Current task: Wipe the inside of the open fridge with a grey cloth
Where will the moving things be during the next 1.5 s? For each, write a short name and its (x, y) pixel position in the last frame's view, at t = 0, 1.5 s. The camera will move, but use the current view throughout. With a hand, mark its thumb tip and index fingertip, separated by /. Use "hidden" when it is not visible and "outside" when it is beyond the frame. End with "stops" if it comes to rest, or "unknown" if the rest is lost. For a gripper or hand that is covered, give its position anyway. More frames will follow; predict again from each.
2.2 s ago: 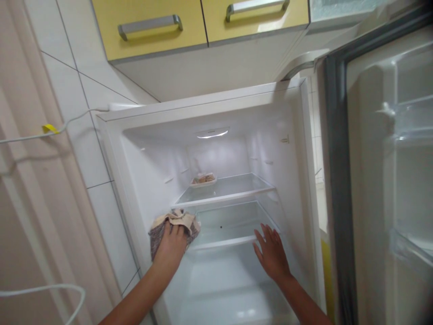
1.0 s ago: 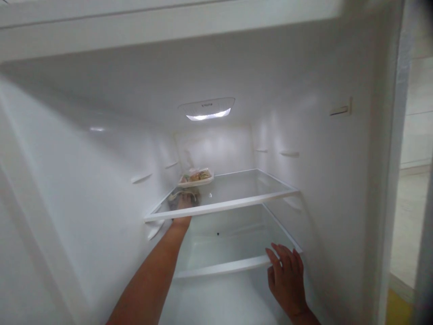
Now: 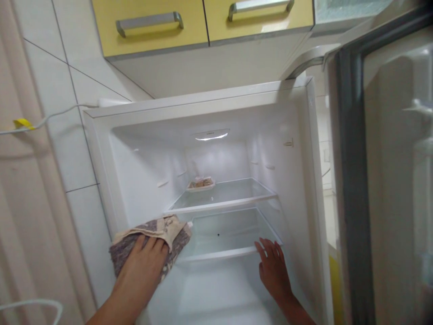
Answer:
grey patterned cloth: (150, 245) (186, 223)
left hand: (158, 261)/(173, 242) (192, 227)/(196, 223)

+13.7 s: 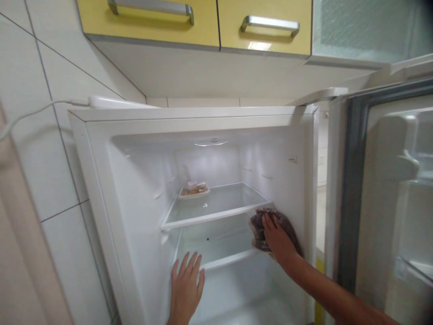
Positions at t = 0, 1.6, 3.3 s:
grey patterned cloth: (274, 231) (256, 210) (262, 223)
right hand: (265, 233)/(256, 223) (253, 208)/(247, 200) (260, 230)/(253, 223)

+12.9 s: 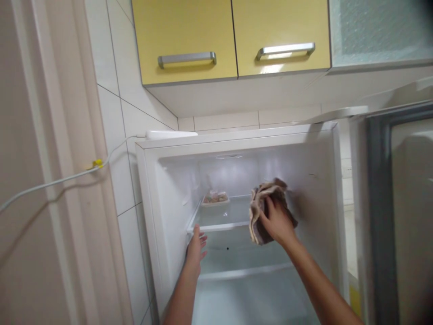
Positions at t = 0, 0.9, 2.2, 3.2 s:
grey patterned cloth: (271, 210) (206, 228) (248, 213) (263, 202)
left hand: (196, 226)/(205, 233) (227, 244)/(228, 235) (265, 223)/(265, 207) (277, 209)/(272, 199)
right hand: (259, 210)/(263, 202) (208, 217)/(202, 209) (275, 219)/(273, 205) (282, 228)/(283, 208)

